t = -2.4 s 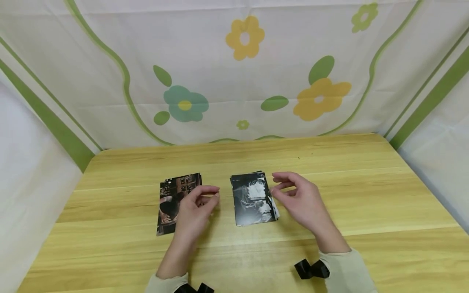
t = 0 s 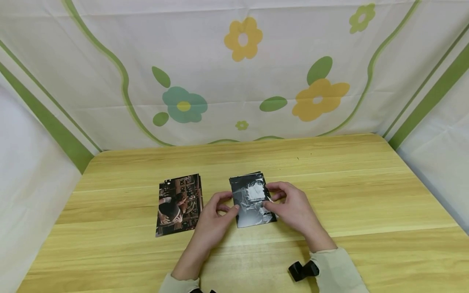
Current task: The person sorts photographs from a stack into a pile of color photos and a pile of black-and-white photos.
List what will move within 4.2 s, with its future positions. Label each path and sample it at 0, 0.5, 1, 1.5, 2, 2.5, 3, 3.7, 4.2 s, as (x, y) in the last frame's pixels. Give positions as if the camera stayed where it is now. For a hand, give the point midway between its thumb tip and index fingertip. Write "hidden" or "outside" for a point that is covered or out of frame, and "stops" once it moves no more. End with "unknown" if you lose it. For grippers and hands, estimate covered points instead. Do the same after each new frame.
left hand: (237, 202) (237, 202) (237, 204) (236, 201) (235, 201) (236, 202) (229, 195) (227, 194) (225, 194)

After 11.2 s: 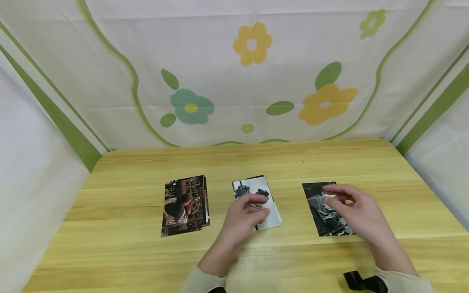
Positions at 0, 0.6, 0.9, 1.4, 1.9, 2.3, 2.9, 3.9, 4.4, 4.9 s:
left hand: (269, 208) (226, 202) (227, 202) (233, 204) (239, 207) (241, 208) (241, 205) stops
right hand: (325, 194) (287, 189) (285, 190) (279, 196) (275, 201) (272, 204) stops

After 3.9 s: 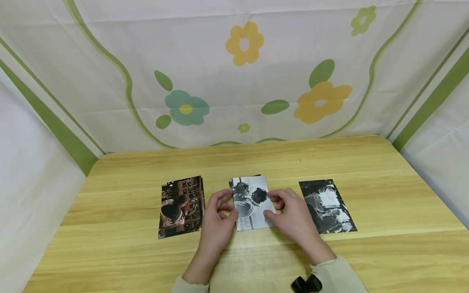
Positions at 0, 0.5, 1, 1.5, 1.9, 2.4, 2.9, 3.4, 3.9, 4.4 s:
light black-and-white photo of two people: (251, 203) (252, 202) (252, 202) (252, 203) (251, 205) (250, 204) (247, 196) (247, 193) stops
left hand: (234, 204) (236, 203) (236, 202) (233, 203) (235, 201) (232, 201) (228, 196) (225, 193) stops

